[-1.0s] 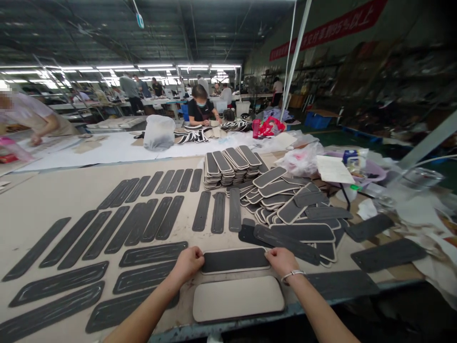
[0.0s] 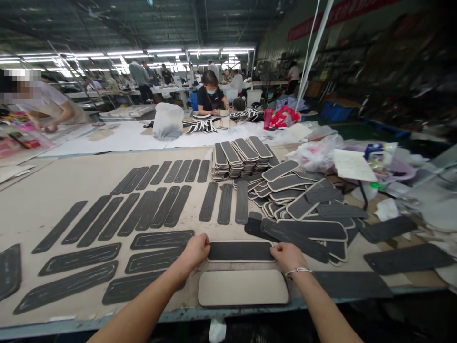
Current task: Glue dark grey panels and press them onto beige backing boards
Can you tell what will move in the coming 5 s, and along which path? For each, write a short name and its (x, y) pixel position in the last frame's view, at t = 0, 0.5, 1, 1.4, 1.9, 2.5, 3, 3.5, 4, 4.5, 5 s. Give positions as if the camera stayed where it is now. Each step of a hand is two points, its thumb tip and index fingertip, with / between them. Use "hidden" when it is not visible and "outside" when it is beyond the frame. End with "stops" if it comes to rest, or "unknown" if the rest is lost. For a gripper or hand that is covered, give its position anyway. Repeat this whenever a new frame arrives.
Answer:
left hand: (206, 247)/(209, 246) (207, 246)/(210, 248) (208, 246)/(209, 250) (208, 246)/(209, 251) (209, 244)/(211, 246) (205, 233)/(201, 237) (266, 238)/(264, 248) unknown
right hand: (274, 250)/(274, 256) (274, 250)/(275, 256) (275, 249)/(278, 253) (239, 250)/(236, 245) (264, 241)/(263, 246) (265, 242)/(263, 248) (265, 243)/(263, 249) (264, 243)/(261, 248) (266, 245)/(264, 249) stops

